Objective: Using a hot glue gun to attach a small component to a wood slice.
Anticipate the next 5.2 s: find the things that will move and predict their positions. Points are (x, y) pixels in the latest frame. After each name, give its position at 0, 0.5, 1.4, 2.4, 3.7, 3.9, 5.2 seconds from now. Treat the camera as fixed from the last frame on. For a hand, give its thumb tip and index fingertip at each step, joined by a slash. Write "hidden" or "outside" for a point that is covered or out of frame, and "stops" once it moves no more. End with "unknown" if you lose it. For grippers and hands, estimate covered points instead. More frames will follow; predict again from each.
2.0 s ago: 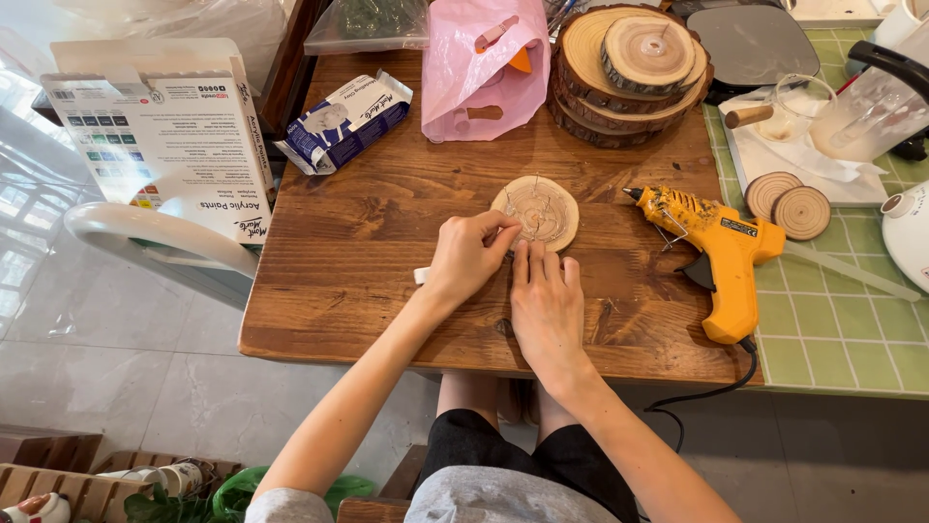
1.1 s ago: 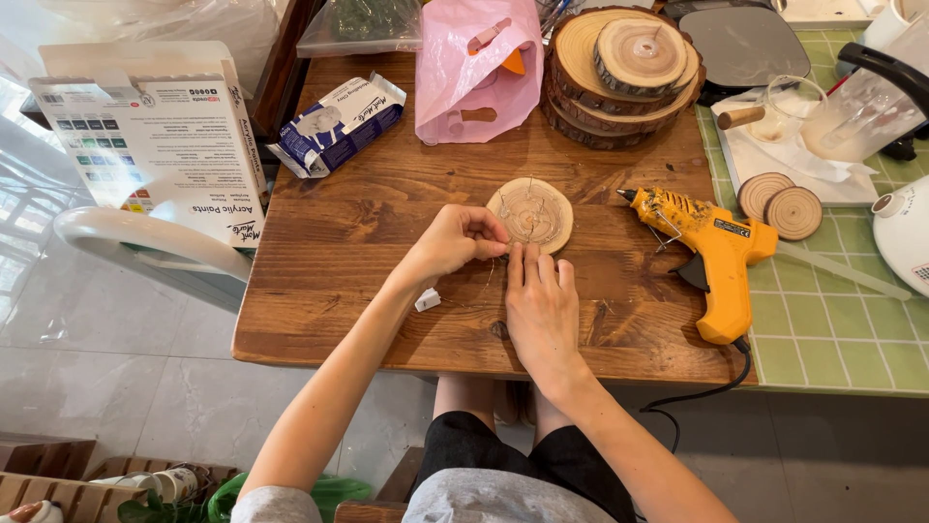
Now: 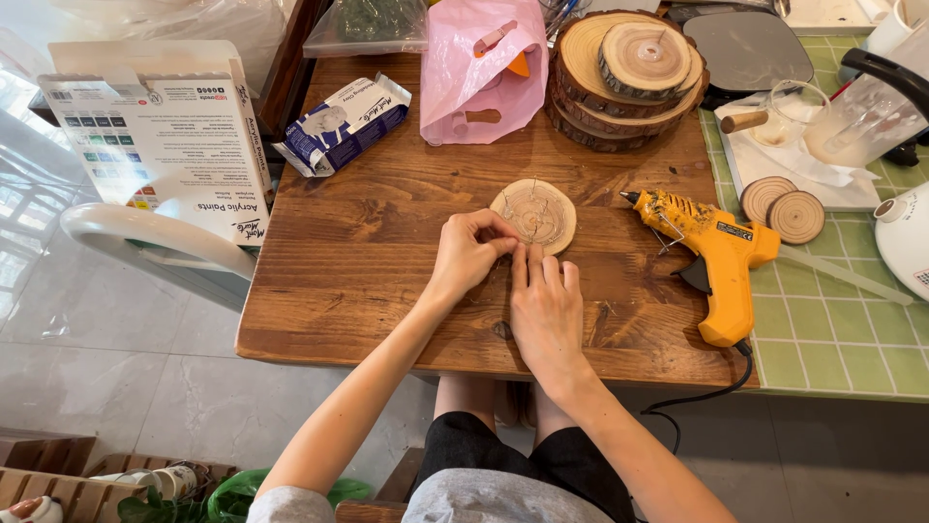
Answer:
yellow hot glue gun: (717, 245) (717, 245) (717, 245) (680, 277) (630, 283) (630, 280) (614, 279)
right hand: (528, 286)/(528, 244) (526, 285)/(526, 243) (707, 280)/(768, 262) (679, 346)/(655, 295) (628, 341)/(615, 310) (627, 338)/(614, 304) (617, 337)/(604, 308)

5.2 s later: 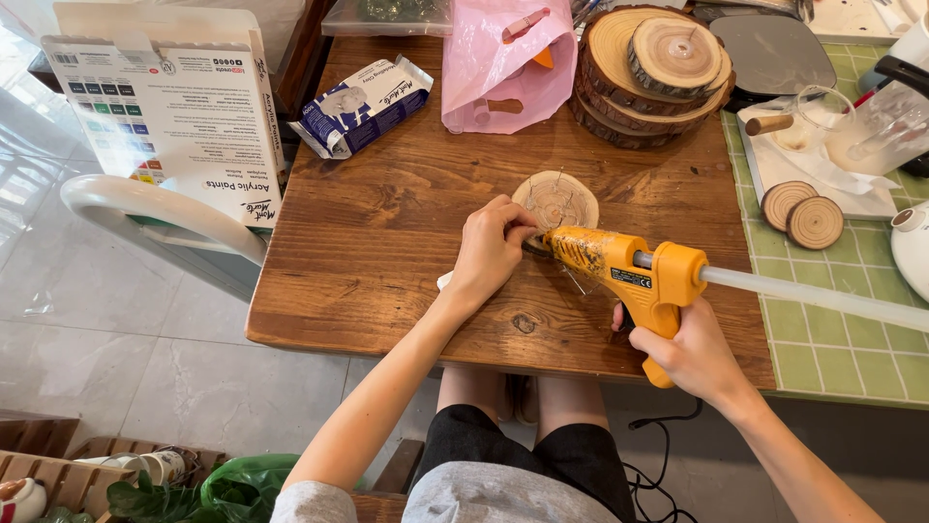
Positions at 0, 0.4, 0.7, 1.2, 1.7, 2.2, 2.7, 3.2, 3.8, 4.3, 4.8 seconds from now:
yellow hot glue gun: (640, 276) (646, 274) (645, 279) (664, 279) (794, 269) stops
right hand: (635, 335)/(622, 305) (638, 332)/(627, 303) (639, 336)/(628, 310) (651, 342)/(637, 305) (786, 309)/(785, 297) (808, 298)/(844, 307) (594, 219)/(594, 208) (583, 230)/(585, 221) (558, 267)/(602, 203) (551, 264)/(556, 239) (544, 267)/(552, 241)

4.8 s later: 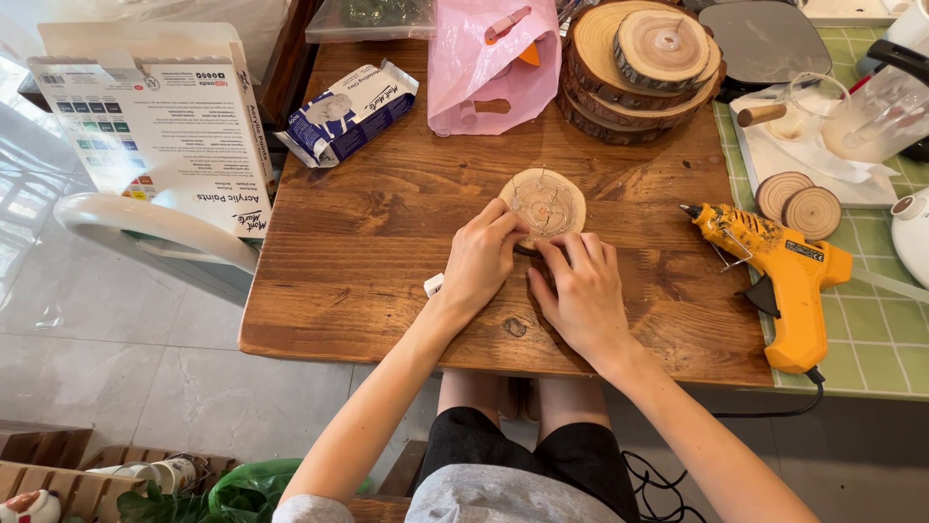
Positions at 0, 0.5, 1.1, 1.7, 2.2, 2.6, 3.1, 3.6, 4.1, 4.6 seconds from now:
pale round wood slice: (543, 208) (542, 209) (541, 210) (541, 212) (541, 215) (537, 217) (552, 218) (557, 210) stops
left hand: (517, 232)/(521, 230) (518, 232)/(522, 229) (517, 230)/(521, 228) (520, 230)/(522, 220) (522, 231)/(523, 221) (473, 195)/(478, 191) (516, 262)/(519, 249) (528, 277)/(527, 258) (562, 239)/(580, 221) (583, 222)/(571, 223)
right hand: (533, 271)/(541, 244) (537, 259)/(541, 247) (539, 258)/(542, 246) (542, 261)/(544, 251) (591, 244)/(595, 241) (581, 261)/(595, 244) (603, 214)/(602, 210) (597, 243)/(594, 230) (595, 241)/(590, 231) (597, 242)/(597, 239)

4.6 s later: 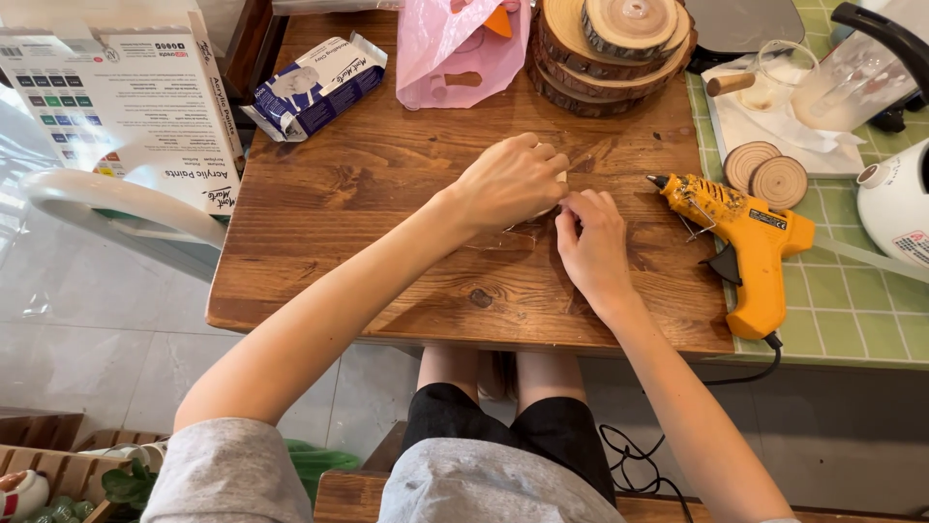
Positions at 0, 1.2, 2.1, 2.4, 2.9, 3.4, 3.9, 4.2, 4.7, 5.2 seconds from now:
wire string lights with white battery box: hidden (441, 249) (453, 242) (455, 240) stops
left hand: (547, 189)/(536, 191) (539, 185)/(530, 182) (523, 195)/(519, 190) (523, 192)/(521, 185) (524, 193)/(523, 185) (522, 194)/(520, 187) (524, 191)/(522, 180) (520, 197)/(519, 186) (520, 191)/(519, 181) (522, 198)/(519, 191)
right hand: (563, 210)/(563, 208) (561, 215)/(560, 208) (518, 219)/(549, 205) (519, 216)/(547, 200) (523, 214)/(545, 199) (560, 191)/(568, 187) (529, 216)/(543, 204) (511, 217)/(530, 204) (517, 209)/(529, 209) (521, 202)/(533, 211)

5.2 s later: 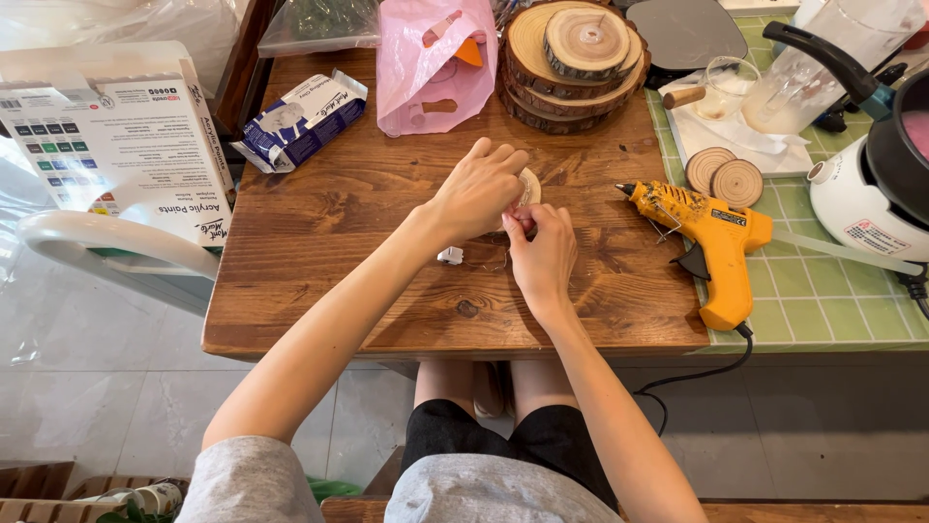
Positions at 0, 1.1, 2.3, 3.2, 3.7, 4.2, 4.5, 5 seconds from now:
wire string lights with white battery box: (450, 256) hidden (437, 197) hidden hidden hidden hidden hidden
left hand: (505, 211)/(501, 204) (511, 200)/(505, 193) (495, 214)/(489, 223) (505, 209)/(491, 207) (504, 213)/(491, 211) (506, 215)/(490, 209) (512, 218)/(493, 208) (498, 211)/(482, 203)

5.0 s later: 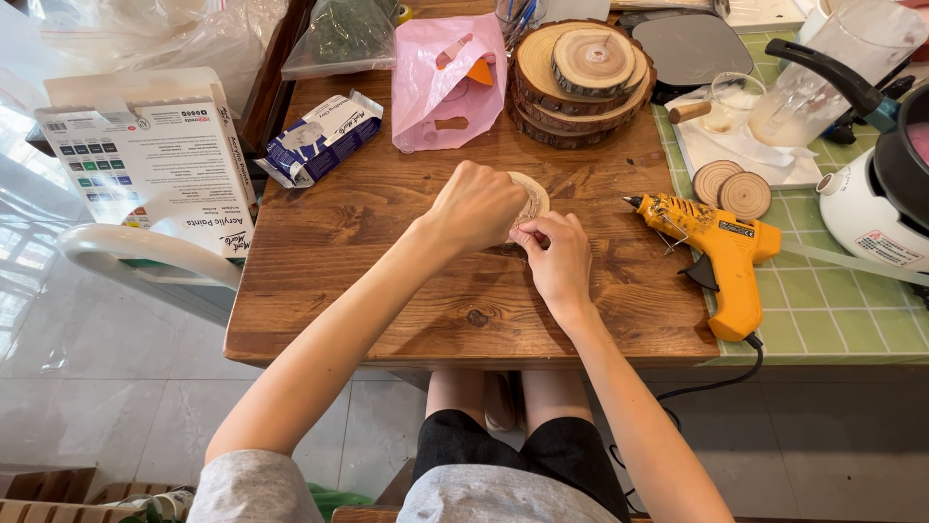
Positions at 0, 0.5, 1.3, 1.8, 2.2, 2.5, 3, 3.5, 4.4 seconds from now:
wire string lights with white battery box: hidden (459, 270) (484, 278) (495, 271) (494, 269) (495, 273) (496, 266) (501, 266) (509, 268)
left hand: (507, 221)/(492, 214) (501, 232)/(502, 228) (509, 226)/(518, 211) (509, 223)/(509, 220) (506, 221)/(508, 216) (512, 226)/(511, 222) (506, 230)/(505, 219) (508, 229)/(505, 222) (518, 219)/(515, 218)

